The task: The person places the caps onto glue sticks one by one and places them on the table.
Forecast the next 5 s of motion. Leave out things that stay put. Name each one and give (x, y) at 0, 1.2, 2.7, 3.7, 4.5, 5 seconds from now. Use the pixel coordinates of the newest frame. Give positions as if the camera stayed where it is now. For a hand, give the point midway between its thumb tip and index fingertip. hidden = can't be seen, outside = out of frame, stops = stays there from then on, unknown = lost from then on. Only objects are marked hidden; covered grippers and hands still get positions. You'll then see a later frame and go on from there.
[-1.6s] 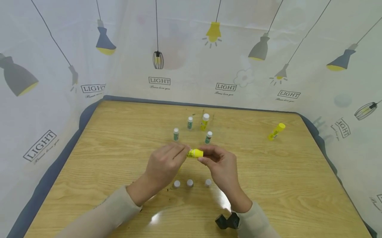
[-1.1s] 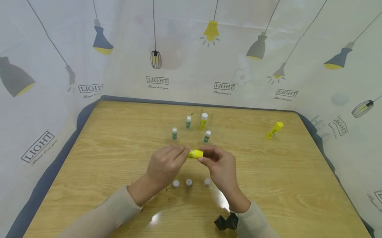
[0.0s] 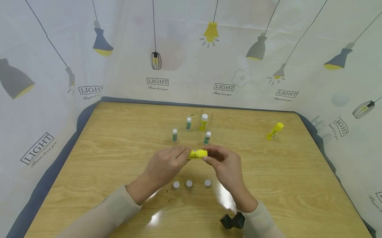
yellow glue stick: (195, 154) (227, 143) (263, 133) (265, 133) (266, 131) (268, 129)
left hand: (190, 151) (185, 148) (182, 148) stops
right hand: (202, 151) (237, 142) (265, 129) (267, 127) (269, 125) (251, 129)

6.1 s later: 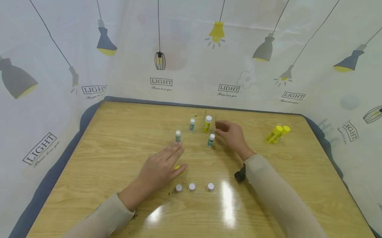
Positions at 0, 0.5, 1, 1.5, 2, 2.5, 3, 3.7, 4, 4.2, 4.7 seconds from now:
yellow glue stick: (207, 124) (207, 124) (207, 124) (207, 125) (209, 124) (211, 122) (217, 121) (224, 124) (225, 129) (224, 133) (224, 142)
left hand: (186, 156) (185, 156) (185, 156) (185, 157) (184, 157) (183, 156) (184, 156) (184, 156) (184, 157) (184, 157) (185, 165)
right hand: (214, 126) (210, 125) (207, 124) (206, 124) (208, 125) (210, 123) (214, 122) (221, 125) (222, 128) (221, 131) (221, 138)

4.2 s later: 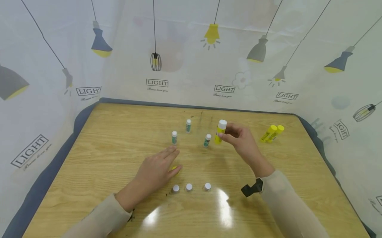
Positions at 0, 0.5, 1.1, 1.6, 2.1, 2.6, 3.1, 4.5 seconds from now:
yellow glue stick: (220, 132) (220, 140) (219, 147) (218, 152) (216, 155) (213, 157) stops
yellow glue stick cap: (174, 168) (174, 168) (177, 171) (177, 171) (177, 172) (177, 166) (178, 161) (183, 159)
left hand: (181, 158) (182, 165) (180, 170) (177, 170) (177, 169) (179, 164) (180, 160) (185, 158)
right hand: (218, 131) (217, 138) (215, 144) (214, 151) (212, 155) (210, 157) stops

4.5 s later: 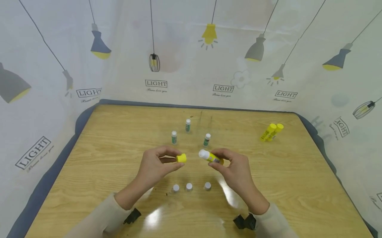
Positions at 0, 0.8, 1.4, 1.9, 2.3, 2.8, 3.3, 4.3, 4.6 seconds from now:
yellow glue stick: (211, 157) (207, 158) (204, 158) (202, 159) (201, 159) (201, 161) stops
yellow glue stick cap: (181, 158) (182, 157) (183, 157) (185, 158) (186, 159) (187, 160) (188, 160) stops
left hand: (184, 158) (184, 157) (184, 156) (185, 157) (186, 158) (187, 159) (189, 159) (190, 160) (191, 161)
right hand: (209, 158) (207, 158) (205, 157) (203, 158) (202, 158) stops

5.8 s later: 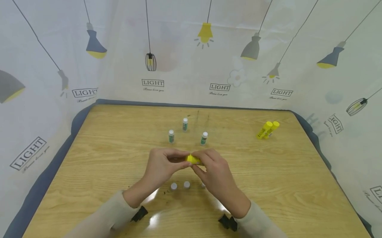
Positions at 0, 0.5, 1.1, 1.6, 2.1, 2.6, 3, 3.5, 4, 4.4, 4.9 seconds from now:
yellow glue stick: (196, 160) (200, 160) (219, 158) (231, 152) (242, 143) (251, 137) (254, 133) stops
yellow glue stick cap: (190, 159) (195, 157) (219, 152) (235, 146) (247, 139) (256, 133) (259, 128) stops
left hand: (191, 158) (192, 157) (186, 153) (182, 152) (179, 151) (179, 150) (178, 151) (176, 151) (174, 150) (172, 149) (170, 147)
right hand: (192, 159) (196, 157) (216, 150) (229, 145) (242, 139) (251, 132) (254, 127) (254, 126) (254, 125) (255, 126) (252, 129)

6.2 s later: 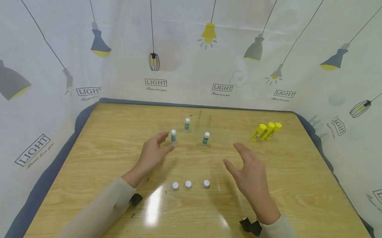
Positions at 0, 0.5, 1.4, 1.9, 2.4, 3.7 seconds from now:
right hand: (228, 151) (219, 159) (212, 168) (211, 170) (207, 175) (206, 178)

